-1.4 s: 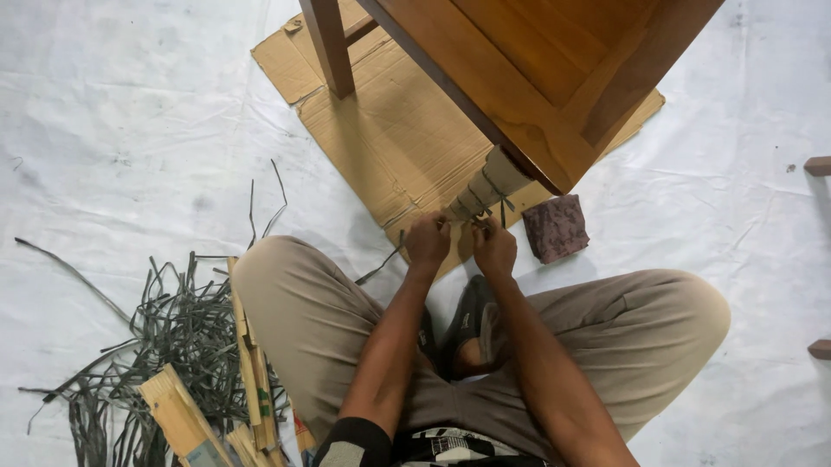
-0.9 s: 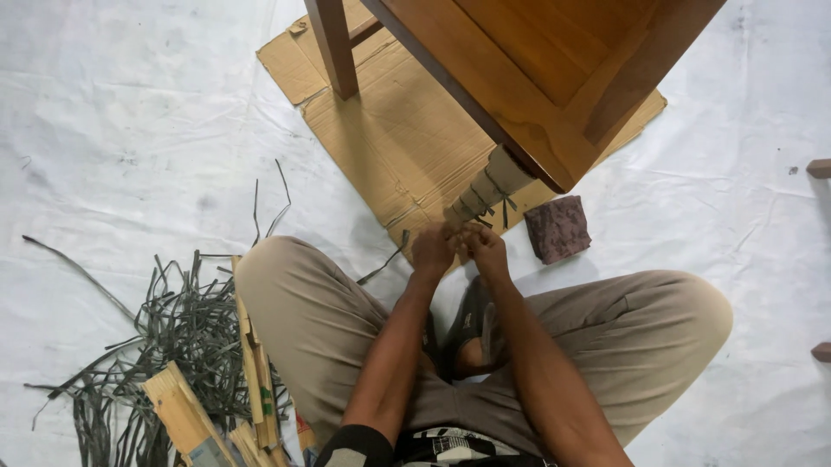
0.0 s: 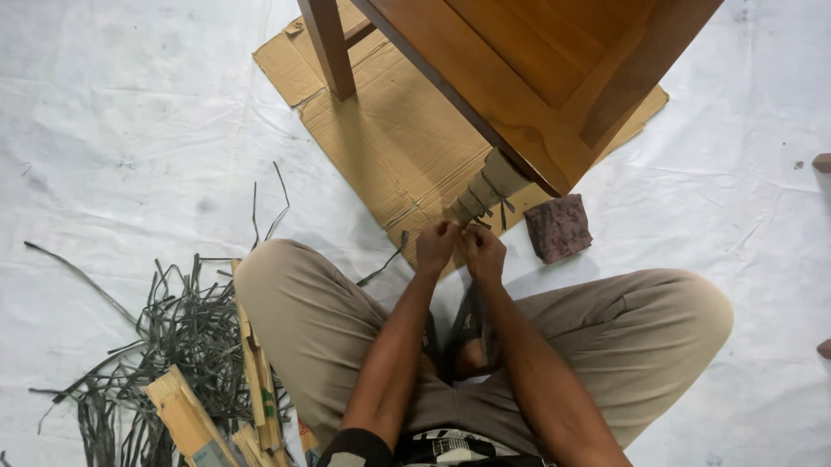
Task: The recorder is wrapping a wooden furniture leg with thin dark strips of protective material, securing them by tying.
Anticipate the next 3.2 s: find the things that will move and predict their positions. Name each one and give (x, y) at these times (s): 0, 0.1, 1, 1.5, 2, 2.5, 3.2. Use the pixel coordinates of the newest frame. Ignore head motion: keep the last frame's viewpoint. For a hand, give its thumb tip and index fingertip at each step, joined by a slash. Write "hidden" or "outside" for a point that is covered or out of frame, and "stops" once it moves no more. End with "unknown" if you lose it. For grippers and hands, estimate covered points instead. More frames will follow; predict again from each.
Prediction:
right hand: (464, 234)/(465, 232) (465, 234)/(465, 232) (471, 232)/(470, 237) (468, 232)/(464, 231) (466, 234)/(462, 229) (470, 235)/(463, 227) (475, 231)/(485, 231)

